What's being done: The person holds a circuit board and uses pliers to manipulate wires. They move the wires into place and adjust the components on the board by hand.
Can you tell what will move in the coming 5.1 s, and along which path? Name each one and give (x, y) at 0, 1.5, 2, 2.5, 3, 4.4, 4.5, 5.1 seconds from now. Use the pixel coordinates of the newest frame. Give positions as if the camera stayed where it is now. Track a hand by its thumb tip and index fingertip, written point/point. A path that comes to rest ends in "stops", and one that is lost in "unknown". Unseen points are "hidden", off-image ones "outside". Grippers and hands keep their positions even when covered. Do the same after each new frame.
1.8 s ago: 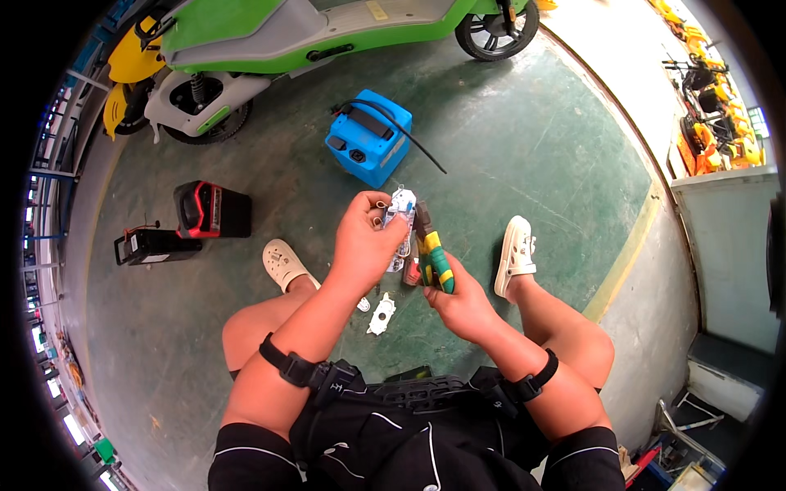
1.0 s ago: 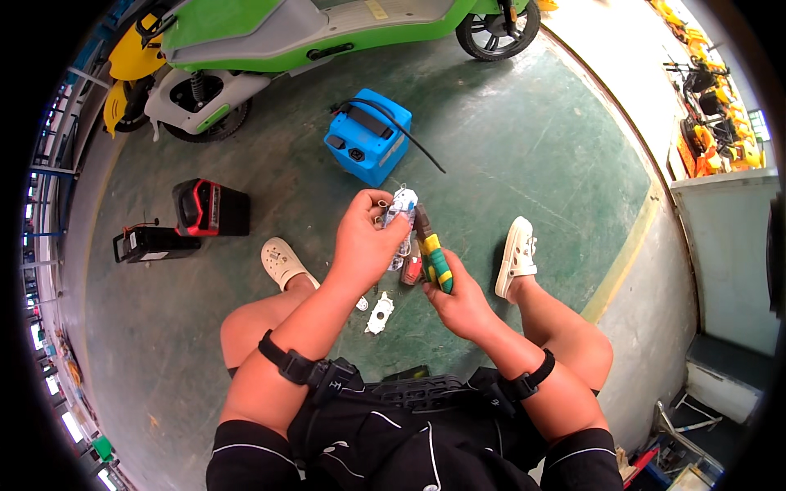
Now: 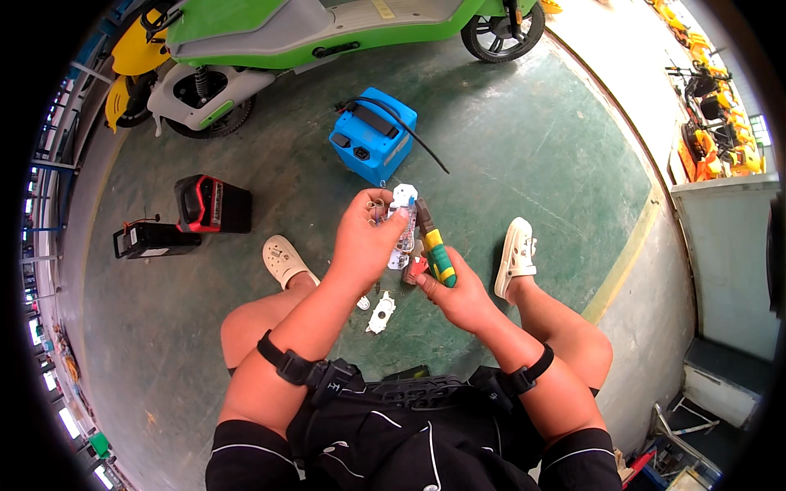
white circuit board with wires: (404, 225) (398, 225) (394, 223) (354, 242) (353, 236) (347, 220) (350, 222) (370, 225)
green and yellow pliers: (434, 242) (462, 225) (455, 232) (430, 252) (444, 262) stops
left hand: (404, 211)/(395, 200) (388, 198)/(401, 196) (363, 190)/(396, 191) (307, 209)/(350, 210) (352, 227)/(341, 197) (336, 196)/(344, 192) (340, 202)/(347, 194) (373, 225)/(371, 209)
right hand: (419, 280)/(429, 254) (453, 252)/(446, 234) (446, 254)/(440, 250) (420, 261)/(419, 260) (434, 267)/(430, 264) (397, 276)/(409, 264) (388, 282)/(395, 278) (380, 317)/(386, 310)

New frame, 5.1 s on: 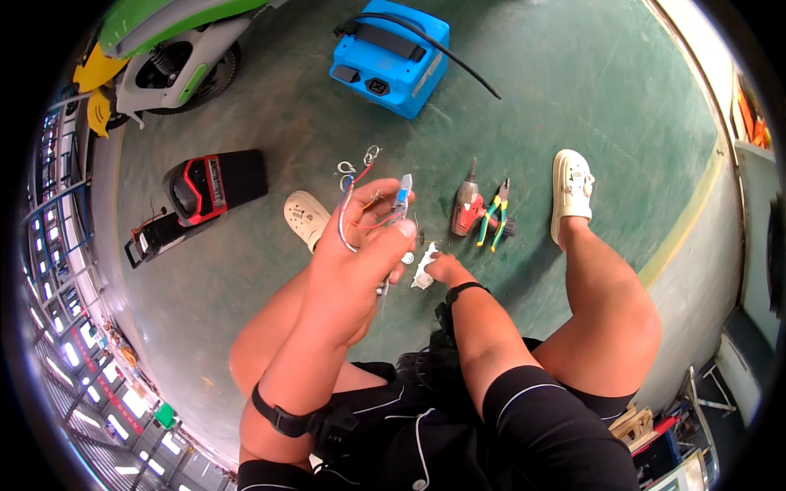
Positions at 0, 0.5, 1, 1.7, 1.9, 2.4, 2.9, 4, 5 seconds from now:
white circuit board with wires: (398, 218) (410, 221) (384, 218) (443, 219) (437, 201) (445, 194) (444, 210) (448, 188) (452, 188)
small thin metal pin: hidden hidden hidden (547, 246) (547, 231) (542, 195) (534, 224) hidden hidden
left hand: (402, 223)/(399, 187) (413, 227)/(404, 194) (307, 173)/(374, 157) (454, 239)/(434, 147) (446, 216)/(423, 139) (449, 210)/(418, 121) (471, 238)/(423, 120) (428, 200)/(407, 115) (438, 199)/(417, 110)
right hand: (427, 268)/(434, 257) (431, 265)/(447, 248) (414, 250)/(418, 245) (554, 265)/(562, 250) (559, 242)/(562, 224) (561, 195)/(542, 174) (555, 224)/(540, 196) (580, 262)/(588, 266) (554, 222)/(557, 220)

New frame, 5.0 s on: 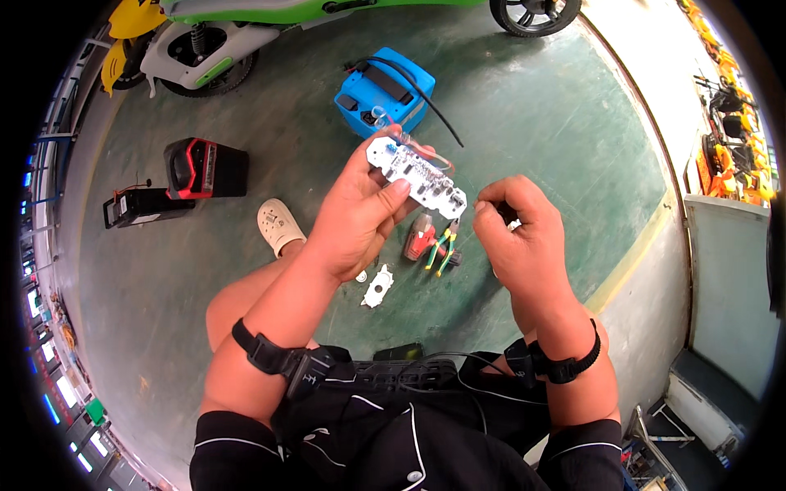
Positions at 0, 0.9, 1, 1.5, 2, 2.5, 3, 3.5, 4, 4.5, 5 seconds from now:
white circuit board with wires: (418, 178) (403, 175) (402, 176) (388, 193) (401, 190) (414, 176) (395, 193) (409, 202) (406, 198) (402, 202) (411, 179)
left hand: (409, 179)/(403, 130) (392, 173)/(387, 126) (392, 175)/(386, 127) (382, 190)/(368, 148) (398, 192)/(382, 151) (412, 178)/(408, 142) (393, 191)/(385, 159) (409, 200)/(403, 170) (412, 198)/(402, 172) (406, 201)/(393, 172) (410, 186)/(400, 147)
right hand: (483, 208)/(485, 207) (460, 219)/(460, 214) (460, 219)/(460, 214) (456, 224)/(455, 216) (450, 222)/(454, 216) (462, 205)/(465, 199) (462, 220)/(467, 213) (462, 220)/(467, 212) (450, 217)/(455, 210) (455, 208)/(457, 201) (456, 215)/(460, 210)

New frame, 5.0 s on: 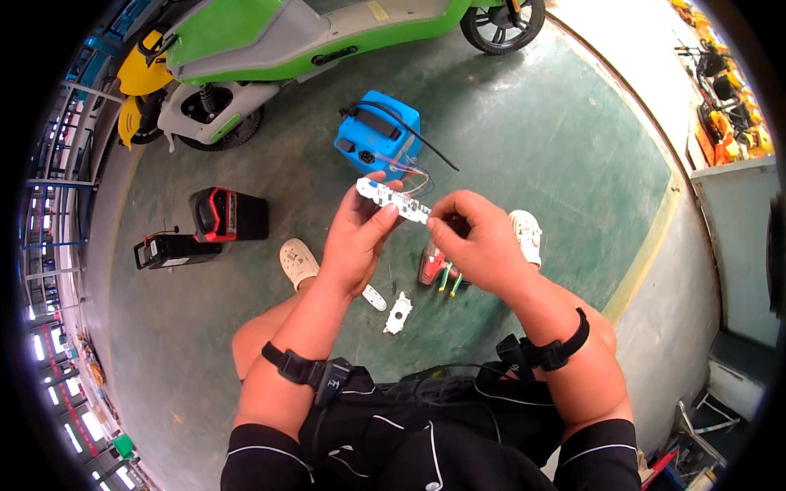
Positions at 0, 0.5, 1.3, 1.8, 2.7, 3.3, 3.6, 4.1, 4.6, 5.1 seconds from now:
white circuit board with wires: (394, 201) (397, 209) (401, 220) (399, 214) (404, 220) (404, 212) (406, 210) (407, 208) (387, 197) (403, 212)
left hand: (392, 206)/(383, 176) (409, 223)/(394, 184) (400, 226)/(390, 192) (408, 223)/(397, 189) (406, 228)/(395, 193) (406, 219)/(396, 188) (407, 216)/(399, 184) (409, 213)/(401, 185) (381, 198)/(383, 180) (403, 216)/(410, 191)
right hand: (434, 225)/(439, 220) (426, 236)/(431, 227) (434, 209)/(439, 206) (436, 212)/(440, 210) (434, 210)/(434, 209) (437, 204)/(441, 203) (437, 201)/(442, 200) (433, 202)/(443, 186) (420, 205)/(429, 180) (408, 204)/(400, 188)

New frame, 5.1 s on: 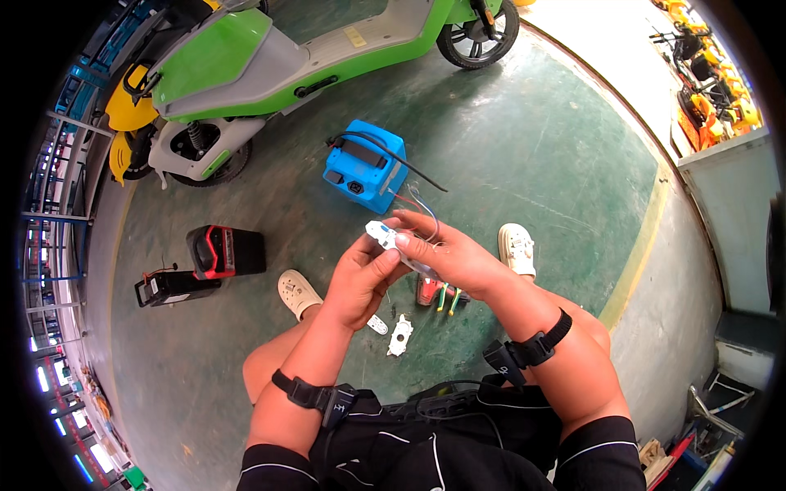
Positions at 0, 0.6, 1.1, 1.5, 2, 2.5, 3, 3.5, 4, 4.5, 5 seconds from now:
white circuit board with wires: (395, 245) (408, 254) (410, 255) (412, 255) (413, 256) (412, 256) (411, 256) (408, 255) (406, 254) (410, 257) (414, 255)
left hand: (396, 250)/(401, 223) (406, 258)/(404, 228) (407, 258)/(404, 229) (409, 258)/(404, 229) (408, 258)/(406, 232) (405, 256)/(403, 232) (403, 255)/(402, 232) (401, 253)/(401, 231) (400, 253)/(399, 232) (401, 253)/(402, 232) (410, 258)/(406, 232)
right hand: (400, 239)/(392, 221) (419, 216)/(396, 224) (430, 206)/(405, 217) (431, 204)/(407, 219) (436, 198)/(410, 215) (444, 193)/(418, 210) (450, 187)/(421, 204) (455, 184)/(425, 204) (464, 177)/(425, 205) (459, 181)/(420, 204) (441, 198)/(417, 208)

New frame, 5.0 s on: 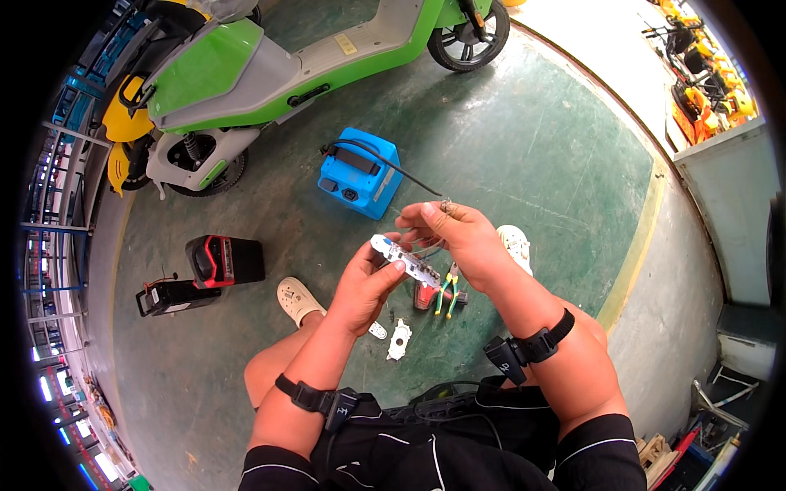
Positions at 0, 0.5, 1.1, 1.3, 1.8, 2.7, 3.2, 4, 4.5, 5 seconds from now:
white circuit board with wires: (405, 260) (411, 257) (410, 267) (410, 271) (410, 279) (427, 291) (425, 295) (419, 292) (418, 282) (416, 278)
left hand: (402, 263)/(398, 238) (398, 256)/(382, 225) (406, 264)/(401, 252) (400, 262)/(396, 253) (387, 252)/(386, 250) (399, 268)/(397, 249) (396, 266)/(395, 252) (390, 263)/(388, 258) (391, 258)/(383, 236) (390, 259)/(381, 236)
right hand: (429, 203)/(407, 214) (411, 226)/(404, 234) (409, 263)/(410, 258) (405, 265)/(411, 261) (397, 256)/(400, 256) (408, 253)/(413, 265) (406, 256)/(408, 267) (400, 257)/(401, 269) (401, 252)/(402, 262) (401, 247)/(401, 253)

